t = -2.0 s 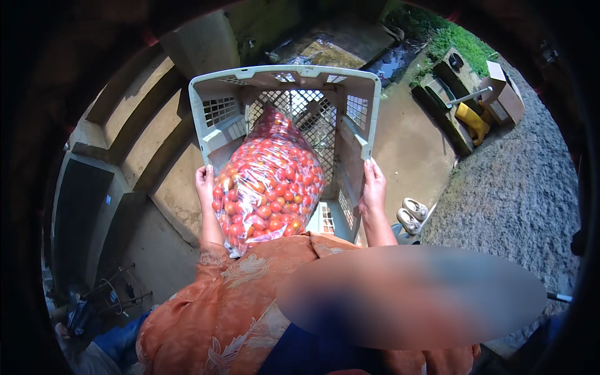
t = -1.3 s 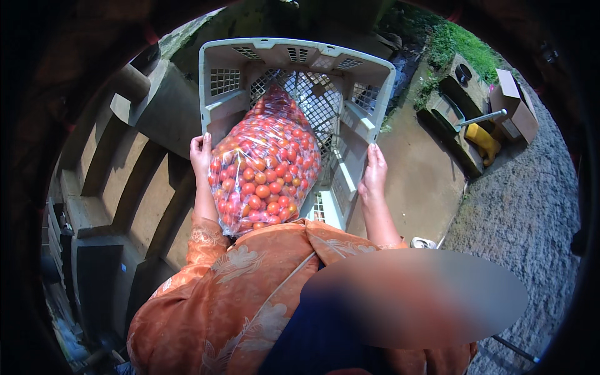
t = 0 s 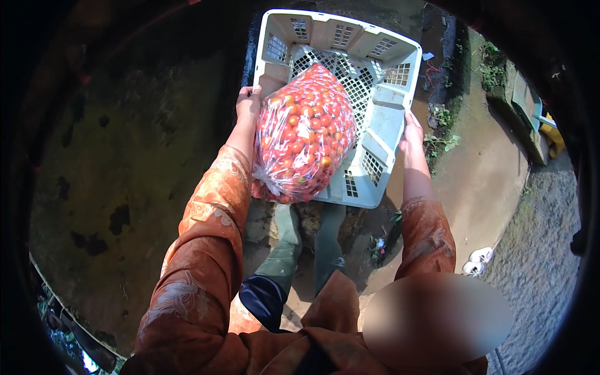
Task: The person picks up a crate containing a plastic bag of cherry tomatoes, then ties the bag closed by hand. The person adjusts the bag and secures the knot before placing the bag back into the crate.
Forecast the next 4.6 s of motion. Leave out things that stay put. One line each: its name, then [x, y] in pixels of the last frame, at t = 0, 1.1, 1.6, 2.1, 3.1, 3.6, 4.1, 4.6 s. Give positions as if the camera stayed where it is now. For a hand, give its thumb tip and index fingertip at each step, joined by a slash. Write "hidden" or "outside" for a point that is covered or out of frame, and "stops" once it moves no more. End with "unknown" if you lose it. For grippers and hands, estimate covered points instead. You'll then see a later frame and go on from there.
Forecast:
white plastic crate: [361, 105] [365, 85] stops
clear plastic bag of cherry tomatoes: [303, 136] [296, 127] [297, 127] [302, 121] stops
left hand: [259, 85]/[259, 91] [294, 145]/[282, 132] [290, 131]/[282, 126] [259, 89]/[255, 79] [235, 92]/[235, 83] [242, 77]/[236, 68] [171, 75]/[173, 69] [168, 73]/[159, 74]
right hand: [405, 111]/[402, 107] [295, 126]/[291, 122] [292, 126]/[290, 116] [244, 173]/[237, 154] [213, 180]/[217, 176] [223, 204]/[221, 203] [253, 186]/[246, 178] [234, 213]/[231, 206]

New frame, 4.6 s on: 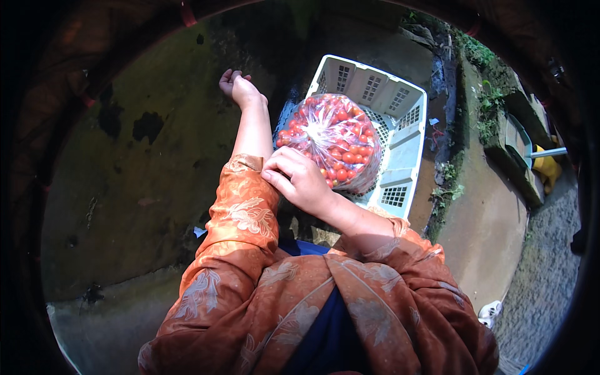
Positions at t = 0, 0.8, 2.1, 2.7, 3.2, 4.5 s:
left hand: [238, 73]/[230, 71] [407, 144]/[404, 133] [315, 129]/[314, 128] [312, 132]/[306, 123] [286, 259]/[318, 253] [313, 140]/[308, 130]
right hand: [266, 176]/[265, 169] [338, 100]/[336, 94] [324, 119]/[324, 118] [329, 131]/[317, 121] [324, 119]/[322, 118] [333, 123]/[334, 119]

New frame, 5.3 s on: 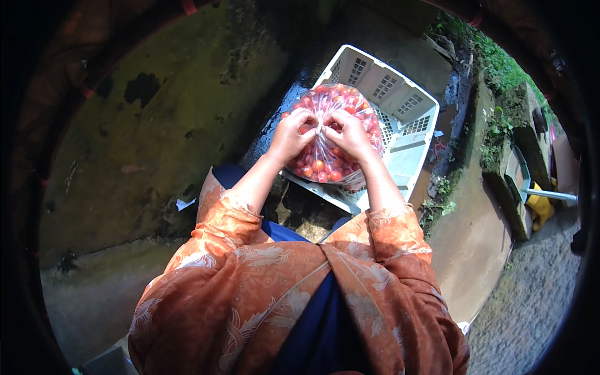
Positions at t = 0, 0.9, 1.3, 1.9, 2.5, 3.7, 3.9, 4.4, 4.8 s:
left hand: [315, 130]/[313, 122] [322, 122]/[315, 110] [316, 118]/[317, 109] [310, 106]/[311, 108] [318, 129]/[313, 118] [314, 127]/[308, 116] stops
right hand: [325, 129]/[327, 124] [331, 100]/[330, 98] [320, 108]/[317, 103] [323, 126]/[325, 121] [324, 126]/[324, 120] [322, 130]/[323, 124] stops

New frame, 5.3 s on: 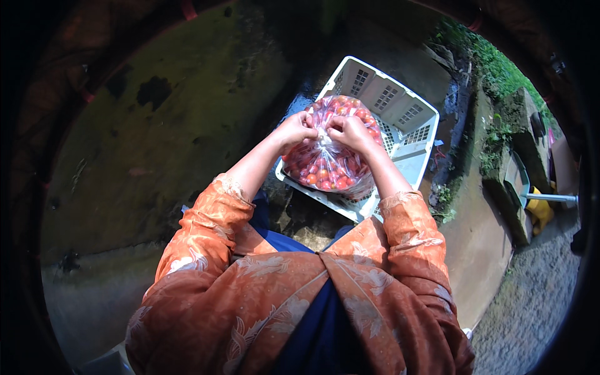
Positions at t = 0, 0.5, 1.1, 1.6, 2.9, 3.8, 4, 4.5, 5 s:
left hand: [318, 134]/[311, 125] [316, 130]/[311, 126] [324, 134]/[322, 120] [321, 130]/[314, 120] stops
right hand: [329, 130]/[328, 125] [325, 133]/[325, 131] [331, 137]/[330, 131] [329, 136]/[327, 131] [332, 148]/[329, 137] [335, 132]/[331, 127] stops

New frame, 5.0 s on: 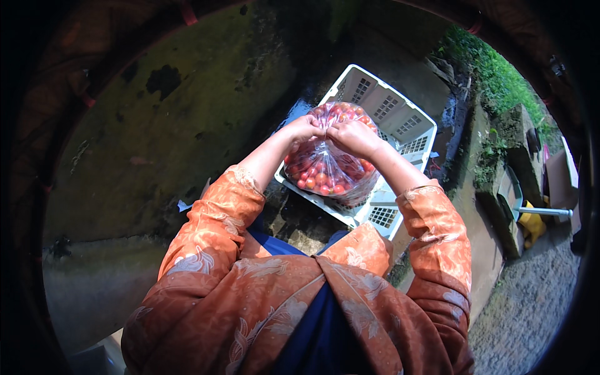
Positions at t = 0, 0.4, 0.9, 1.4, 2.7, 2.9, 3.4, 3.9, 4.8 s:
left hand: [324, 135]/[318, 127] [319, 136]/[316, 126] [321, 137]/[319, 130] [319, 125]/[317, 119] [323, 139]/[322, 142] [320, 134]/[318, 138] [320, 137]/[323, 140] [326, 141]/[325, 137] [300, 133]/[301, 116]
right hand: [333, 139]/[334, 136] [344, 122]/[345, 117] [330, 137]/[329, 131] [327, 122]/[325, 116] [328, 142]/[330, 139] [328, 141]/[329, 135] [328, 142]/[332, 141] [336, 137]/[332, 139] [354, 130]/[356, 126]

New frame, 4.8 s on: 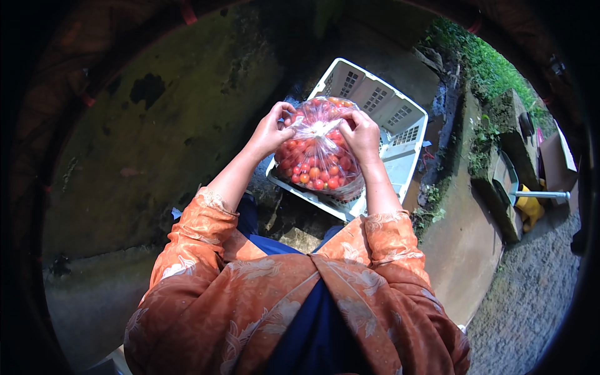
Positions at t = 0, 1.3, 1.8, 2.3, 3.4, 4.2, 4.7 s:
left hand: [289, 131]/[289, 114] [319, 149]/[309, 140] [315, 150]/[309, 150] [312, 146]/[310, 148] [309, 142]/[306, 137] [301, 112]/[301, 111] [298, 117]/[300, 121]
right hand: [343, 124]/[345, 120] [324, 137]/[325, 128] [330, 120]/[330, 123] [319, 151]/[320, 135] [300, 117]/[304, 114] [316, 133]/[320, 132] [319, 132]/[320, 124]

